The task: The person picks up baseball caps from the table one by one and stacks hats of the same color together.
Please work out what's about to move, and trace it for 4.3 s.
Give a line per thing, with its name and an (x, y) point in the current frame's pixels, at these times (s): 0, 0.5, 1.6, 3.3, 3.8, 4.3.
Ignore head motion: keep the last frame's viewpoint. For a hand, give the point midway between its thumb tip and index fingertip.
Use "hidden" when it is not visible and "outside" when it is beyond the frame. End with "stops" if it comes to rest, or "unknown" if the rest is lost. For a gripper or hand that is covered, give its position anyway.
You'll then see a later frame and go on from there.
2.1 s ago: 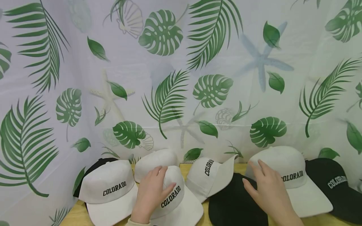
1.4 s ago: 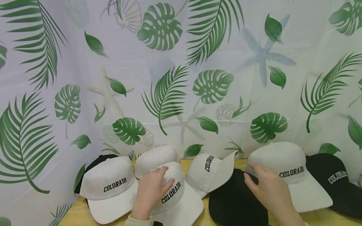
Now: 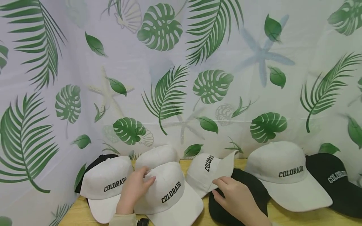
left hand: (161, 169) (153, 175) (150, 172) (154, 179) (156, 177) (155, 181)
right hand: (215, 182) (205, 196) (198, 205) unknown

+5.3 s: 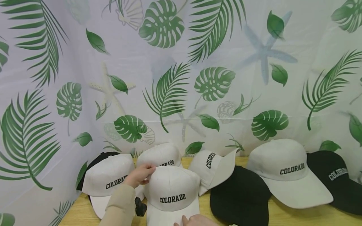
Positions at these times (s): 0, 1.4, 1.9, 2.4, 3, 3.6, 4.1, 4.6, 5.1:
white Colorado baseball cap: (212, 168) (212, 168) (212, 168) (212, 168) (213, 168) (213, 167) (217, 158) (201, 147) (176, 161)
left hand: (164, 165) (159, 168) (159, 169) (159, 169) (158, 170) (160, 170) (160, 170) (164, 168) (161, 166)
right hand: (183, 224) (184, 224) (191, 221) (223, 170) (237, 155) (233, 151) (245, 148) (235, 142) (207, 165)

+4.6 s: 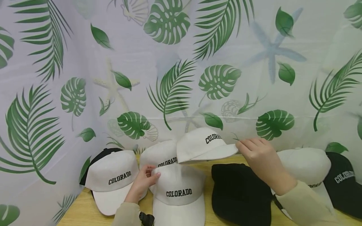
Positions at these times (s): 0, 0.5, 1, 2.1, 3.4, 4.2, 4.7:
white Colorado baseball cap: (179, 193) (179, 197) (172, 211) hidden hidden hidden hidden
white Colorado baseball cap: (205, 145) (179, 159) (178, 170) (179, 190) (178, 194) stops
left hand: (166, 166) (163, 164) (161, 167) (158, 177) (158, 180) stops
right hand: (240, 141) (211, 163) (190, 184) (181, 213) (191, 219) outside (199, 196)

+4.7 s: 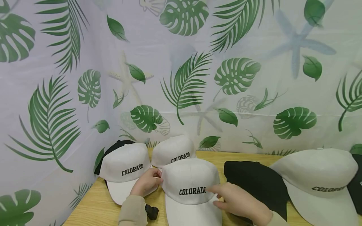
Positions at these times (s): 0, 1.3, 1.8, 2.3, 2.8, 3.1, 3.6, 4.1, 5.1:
white Colorado baseball cap: (191, 191) (193, 195) (192, 198) (193, 198) (193, 199) (194, 200) (194, 200) (194, 196) (194, 194)
left hand: (170, 174) (176, 165) (178, 166) (178, 165) (179, 167) (176, 171) (174, 180) (173, 173) (175, 167)
right hand: (212, 192) (219, 167) (216, 170) (218, 170) (218, 171) (220, 174) (226, 182) (228, 175) (226, 171)

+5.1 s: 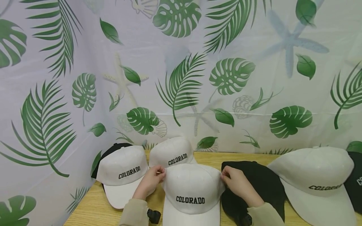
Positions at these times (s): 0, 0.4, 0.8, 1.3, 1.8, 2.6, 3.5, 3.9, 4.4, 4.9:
white Colorado baseball cap: (315, 184) (315, 184) (315, 184) (315, 184) (315, 184) (315, 184) (315, 184) (315, 179) (312, 177) (311, 176)
right hand: (224, 172) (221, 170) (213, 171) (201, 204) (200, 215) (205, 207) (267, 186) (285, 190) (290, 189) (285, 189)

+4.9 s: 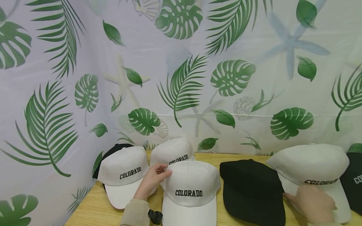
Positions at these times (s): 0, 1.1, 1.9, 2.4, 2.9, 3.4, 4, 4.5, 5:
white Colorado baseball cap: (312, 178) (315, 175) (341, 163) (331, 157) (289, 148) (260, 144) (229, 138) (218, 145) (213, 146)
left hand: (177, 164) (177, 164) (176, 164) (176, 163) (179, 156) (193, 159) (222, 159) (227, 159) (218, 161)
right hand: (286, 191) (291, 183) (331, 169) (331, 167) (298, 167) (273, 163) (245, 164) (231, 168) (224, 170)

